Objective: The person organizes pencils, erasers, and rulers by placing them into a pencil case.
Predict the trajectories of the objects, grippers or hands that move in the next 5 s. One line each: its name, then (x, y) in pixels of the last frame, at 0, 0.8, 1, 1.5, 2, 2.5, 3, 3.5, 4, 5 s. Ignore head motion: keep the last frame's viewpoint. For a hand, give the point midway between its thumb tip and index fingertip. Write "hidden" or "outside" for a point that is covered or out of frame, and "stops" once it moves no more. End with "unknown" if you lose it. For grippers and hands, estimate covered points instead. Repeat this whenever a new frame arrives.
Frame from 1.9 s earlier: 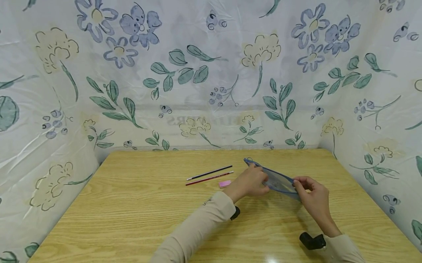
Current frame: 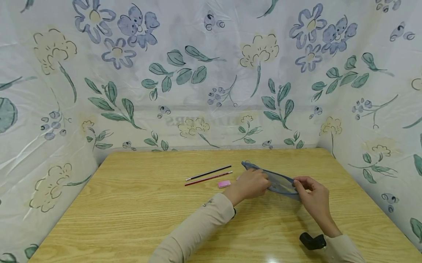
left hand: (255, 187) (257, 183) (258, 182) (259, 179) (256, 179) (255, 179) (254, 177) (249, 176) (244, 177) (230, 175)

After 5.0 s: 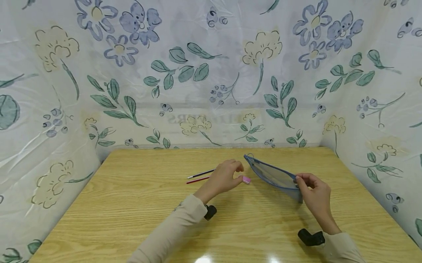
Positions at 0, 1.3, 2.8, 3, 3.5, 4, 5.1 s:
left hand: (231, 173) (216, 176) (213, 181) (213, 182) (213, 184) (214, 183) (211, 176)

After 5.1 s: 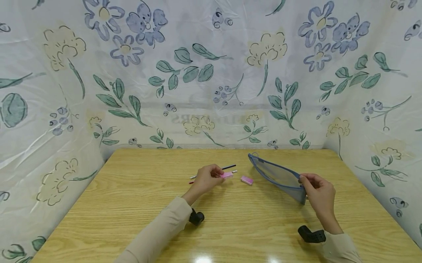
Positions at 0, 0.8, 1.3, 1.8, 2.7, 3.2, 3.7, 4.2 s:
pink eraser: (227, 175) (230, 170) (235, 168) (240, 168) (253, 169) (255, 170) (258, 171) (263, 173)
left hand: (214, 176) (217, 171) (221, 170) (227, 168) (239, 169) (242, 171) (245, 171) (250, 173)

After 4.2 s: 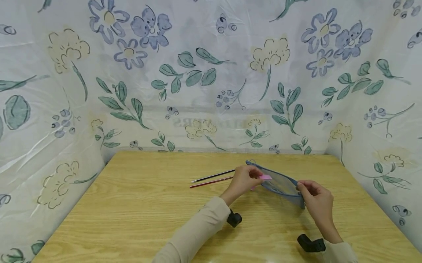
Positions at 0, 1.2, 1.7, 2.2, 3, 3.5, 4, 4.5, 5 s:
left hand: (252, 177) (256, 179) (255, 179) (252, 176) (242, 174) (238, 176) (237, 178) (235, 180) (234, 185)

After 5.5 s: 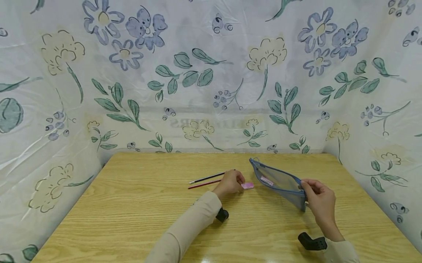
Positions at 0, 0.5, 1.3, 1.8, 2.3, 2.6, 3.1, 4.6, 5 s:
pink eraser: (247, 186) (248, 187) (244, 186) (242, 186) (242, 183) (246, 181) (253, 179) (268, 183) (268, 185)
left hand: (233, 186) (233, 187) (230, 187) (228, 187) (228, 185) (231, 183) (238, 180) (254, 183) (254, 184)

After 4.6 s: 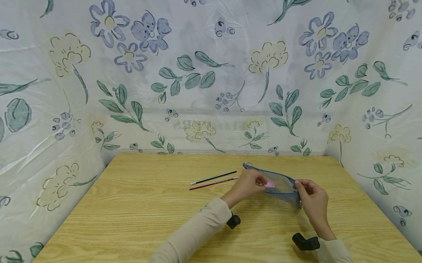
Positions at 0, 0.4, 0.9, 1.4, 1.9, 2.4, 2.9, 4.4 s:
left hand: (255, 185) (255, 186) (258, 184) (256, 184) (251, 182) (242, 177) (231, 176) (210, 180)

